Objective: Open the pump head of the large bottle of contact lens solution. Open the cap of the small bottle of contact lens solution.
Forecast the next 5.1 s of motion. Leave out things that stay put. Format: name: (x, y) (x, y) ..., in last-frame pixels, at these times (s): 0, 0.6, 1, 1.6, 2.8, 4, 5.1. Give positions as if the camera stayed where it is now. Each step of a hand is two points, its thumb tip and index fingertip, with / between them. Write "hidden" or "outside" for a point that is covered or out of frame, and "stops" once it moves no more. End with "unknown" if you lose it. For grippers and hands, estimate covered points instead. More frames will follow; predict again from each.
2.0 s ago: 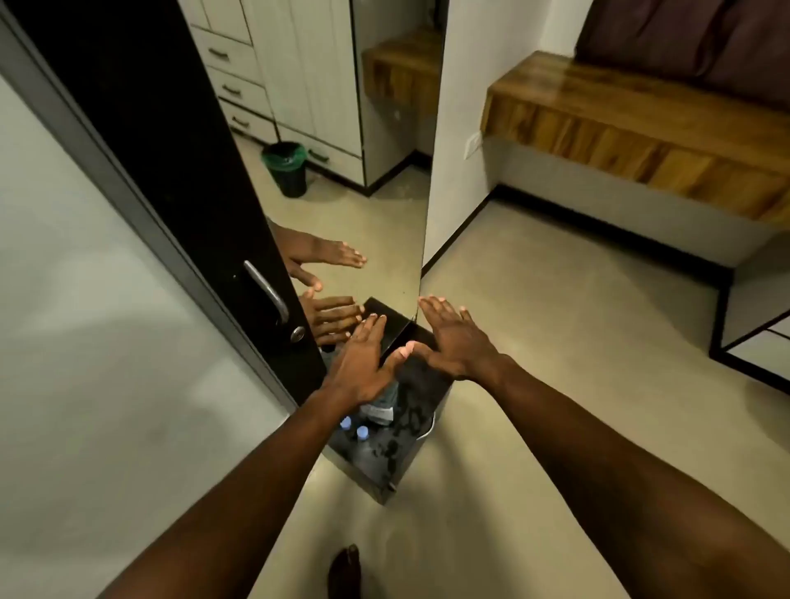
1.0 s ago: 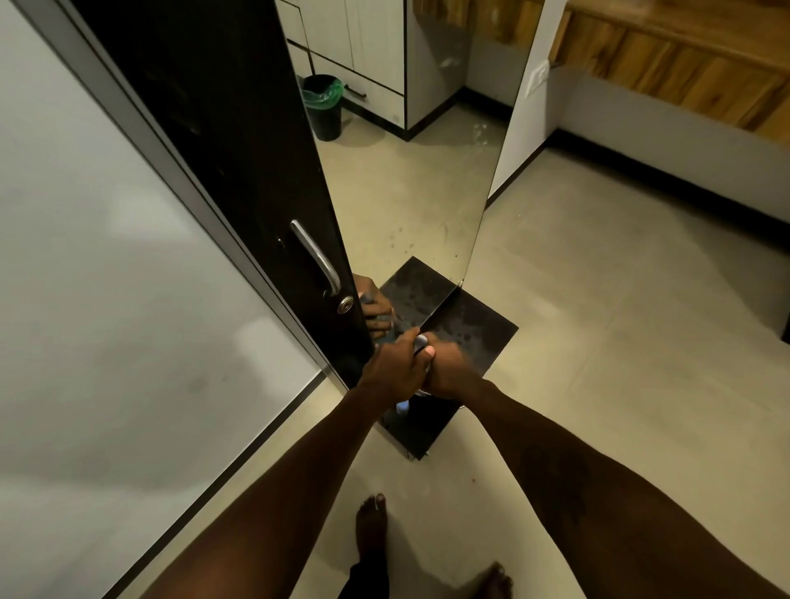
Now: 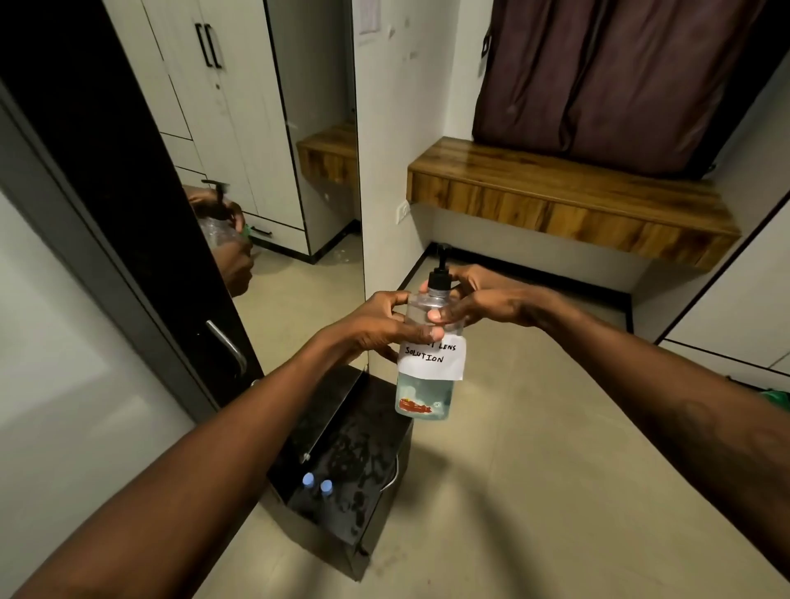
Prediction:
large clear labeled solution bottle: (430, 358) (402, 377) (384, 390) (366, 391) (356, 429) (345, 415) (337, 415)
black pump head with dip tube: (441, 274) (419, 300) (400, 322) (385, 323) (384, 352) (379, 453) (361, 446)
left hand: (436, 338)/(430, 307) (426, 368)/(414, 332) (401, 383)/(390, 353) (389, 384)/(378, 349) (377, 430)/(351, 391) (361, 417)/(336, 399) (319, 466)/(304, 438)
right hand: (432, 321)/(426, 291) (386, 318)/(424, 317) (392, 348)/(378, 318) (364, 348)/(358, 313) (374, 371)/(376, 354) (368, 446)/(384, 448) (340, 484)/(341, 466)

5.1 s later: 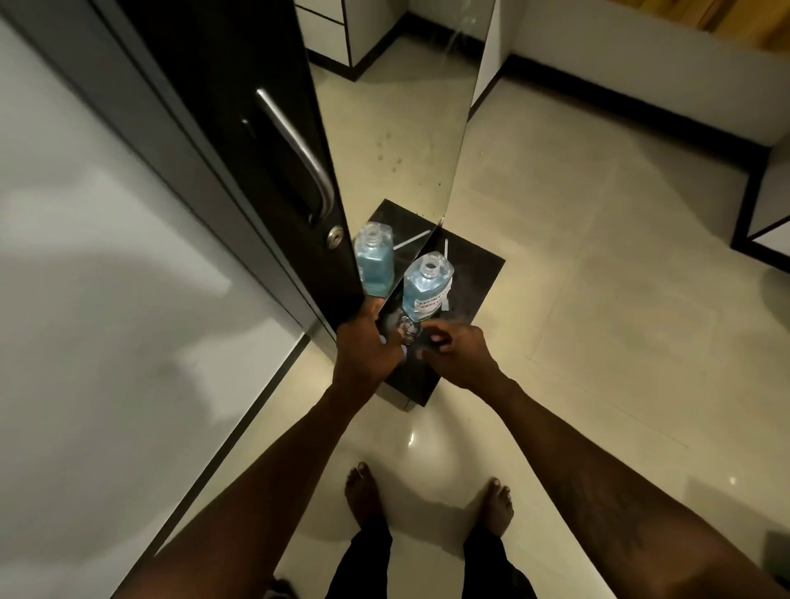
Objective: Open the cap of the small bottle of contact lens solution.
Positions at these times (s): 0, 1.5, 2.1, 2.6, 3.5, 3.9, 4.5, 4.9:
small clear bottle: hidden (505, 254) (483, 253) (451, 289) (412, 369) stops
small clear bottle: (381, 353) (381, 353) (381, 353) (381, 353) (381, 353) (378, 358) (380, 332) (430, 286)
small blue cap: hidden (537, 234) (514, 228) (487, 253) (426, 357) stops
small blue cap: (380, 342) (380, 342) (380, 342) (380, 342) (380, 342) (379, 341) (394, 312) (446, 262)
left hand: (401, 335)/(380, 302) (529, 268)/(518, 235) (500, 269)/(490, 232) (472, 306)/(450, 281) (414, 369)/(408, 365) (389, 366)/(376, 354) (392, 336)/(382, 322) (445, 290)/(435, 257)
right hand: (420, 354)/(421, 335) (534, 248)/(514, 232) (492, 237)/(495, 218) (485, 274)/(477, 253) (427, 366)/(423, 363) (399, 330)/(397, 326) (389, 324)/(393, 322) (436, 251)/(458, 281)

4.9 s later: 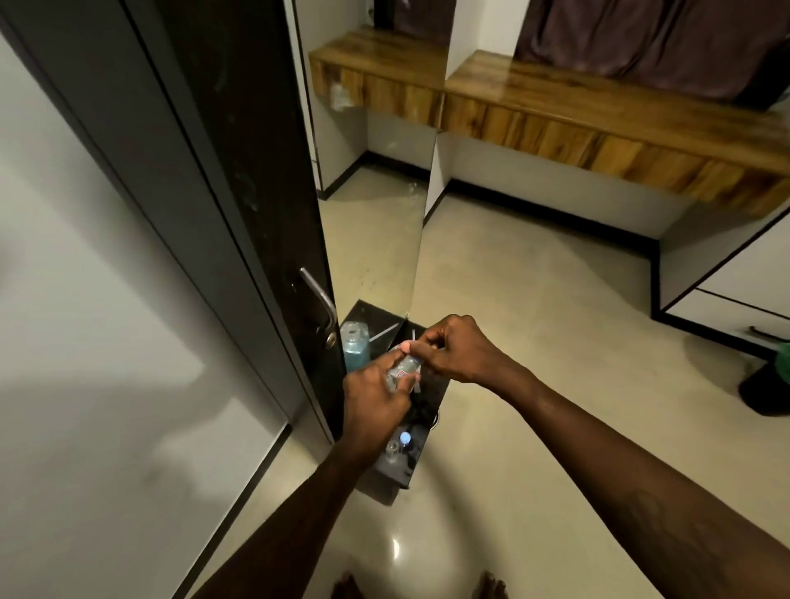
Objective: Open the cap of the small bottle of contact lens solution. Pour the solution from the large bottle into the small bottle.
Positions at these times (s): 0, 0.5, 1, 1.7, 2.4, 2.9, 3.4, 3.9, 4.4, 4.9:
large clear labeled solution bottle: (398, 366) (398, 366) (398, 366) (398, 366) (398, 366) (398, 366) (403, 363) (409, 356) (471, 368) (512, 382)
small clear bottle: (402, 371) (414, 361) (405, 364) (365, 430) (367, 435) (369, 435) (371, 435) (373, 434) (373, 434) hidden
small blue cap: (412, 352) (429, 343) (422, 342) (389, 408) (382, 419) stops
left hand: (414, 373)/(404, 348) (429, 365)/(416, 340) (411, 367)/(410, 350) (372, 440)/(368, 436) (373, 442)/(365, 426) (381, 406)/(366, 387) (415, 372)/(390, 343) (426, 359)/(406, 345) (461, 346)/(476, 310) (394, 398)/(386, 388)
right hand: (405, 344)/(423, 365) (420, 336)/(428, 336) (433, 348)/(414, 345) (398, 414)/(394, 416) (392, 420)/(388, 422) (413, 410)/(401, 398) (428, 385)/(421, 348) (413, 370)/(418, 344) (461, 368)/(452, 323) (509, 364)/(509, 329)

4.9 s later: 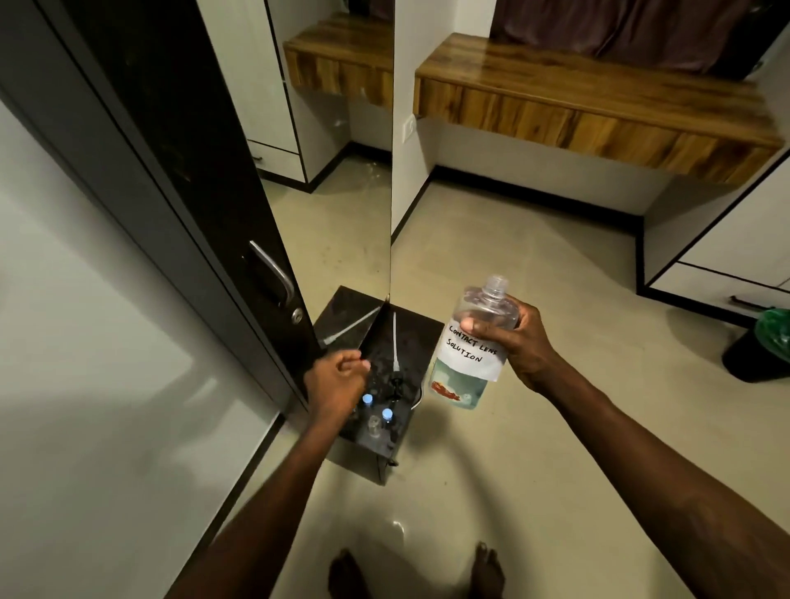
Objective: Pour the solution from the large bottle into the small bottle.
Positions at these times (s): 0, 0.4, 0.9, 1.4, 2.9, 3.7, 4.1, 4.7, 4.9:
large clear labeled solution bottle: (472, 348) (479, 367) (484, 380) (478, 360) (507, 301) stops
small clear bottle: (374, 427) (374, 427) (376, 429) (387, 381) (416, 322) (418, 331) stops
left hand: (367, 374)/(360, 365) (386, 437)/(381, 432) (379, 436)/(374, 438) (400, 384)/(390, 371) (432, 332)/(413, 302) (434, 338)/(418, 309) (435, 340)/(423, 315) stops
right hand: (467, 331)/(468, 298) (468, 354)/(471, 328) (470, 368)/(474, 342) (449, 353)/(463, 313) (475, 320)/(453, 266) (482, 324)/(456, 275) stops

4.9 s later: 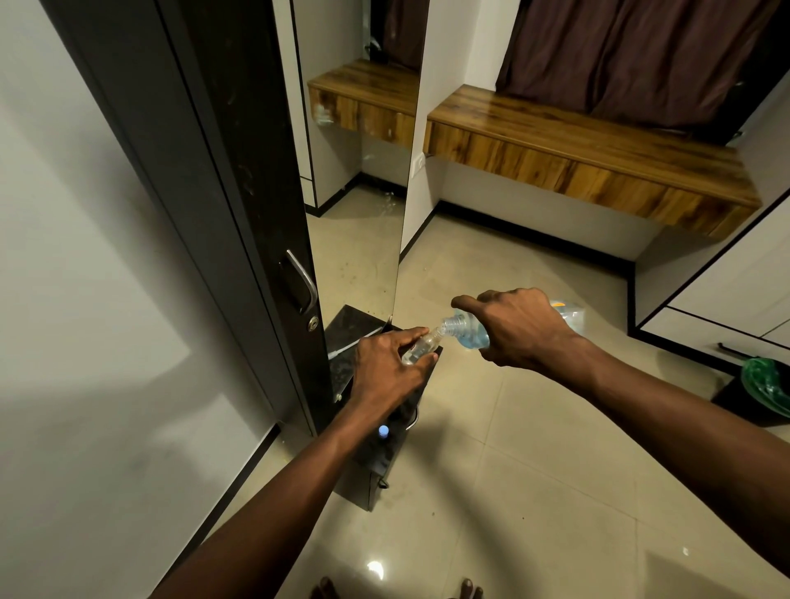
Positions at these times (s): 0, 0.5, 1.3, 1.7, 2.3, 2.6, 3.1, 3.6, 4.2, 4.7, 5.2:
large clear labeled solution bottle: (510, 325) (508, 327) (508, 328) (473, 339) (449, 374) (441, 377) (432, 379) (432, 386) (438, 356) (476, 320) (478, 317)
small clear bottle: (421, 346) (421, 349) (421, 351) (420, 360) (376, 434) stops
small clear bottle: hidden hidden hidden hidden hidden (349, 424) (349, 424) (349, 425) (367, 381) (401, 334) (410, 328)
left hand: (437, 351)/(427, 329) (437, 355)/(427, 329) (436, 358)/(423, 331) (433, 368)/(421, 344) (383, 441)/(375, 428) (379, 443)/(374, 442) (364, 449)/(355, 439) (359, 417)/(352, 421) (382, 382)/(366, 373) (420, 335)/(406, 309) (431, 331)/(410, 303)
right hand: (486, 339)/(458, 294) (484, 341)/(456, 296) (482, 341)/(455, 297) (453, 363)/(445, 311) (426, 376)/(444, 335) (422, 382)/(438, 343) (413, 386)/(427, 345) (413, 394)/(427, 353) (415, 369)/(432, 320) (450, 338)/(459, 284) (464, 332)/(447, 279)

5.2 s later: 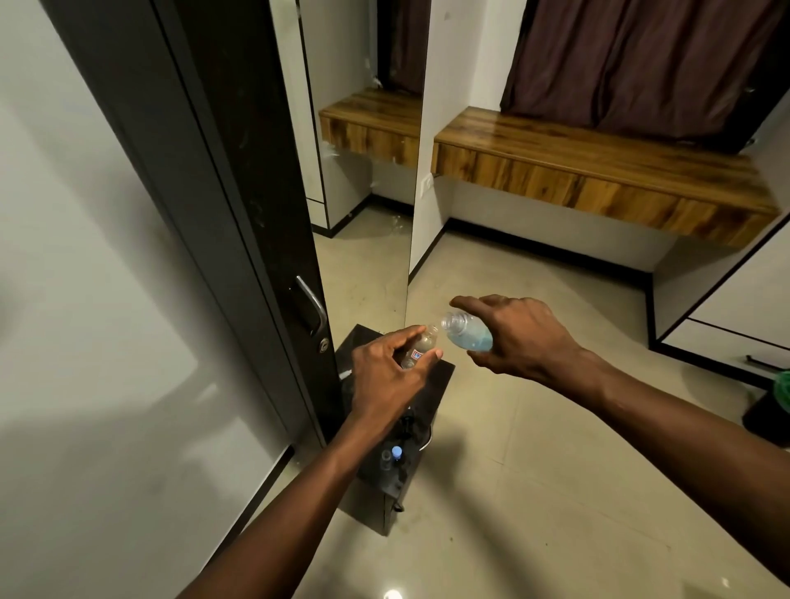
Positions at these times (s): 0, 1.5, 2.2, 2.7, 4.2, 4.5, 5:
large clear labeled solution bottle: (486, 336) (514, 336) (516, 334) (515, 333) stops
small clear bottle: (418, 348) (425, 362) (427, 362) (427, 362) stops
left hand: (439, 351)/(418, 324) (446, 365)/(427, 336) (446, 365)/(432, 339) (446, 365)/(431, 338) (443, 368)/(424, 341) stops
right hand: (472, 352)/(454, 299) (485, 353)/(452, 316) (491, 351)/(453, 318) (490, 348)/(452, 315) (487, 349)/(448, 315) stops

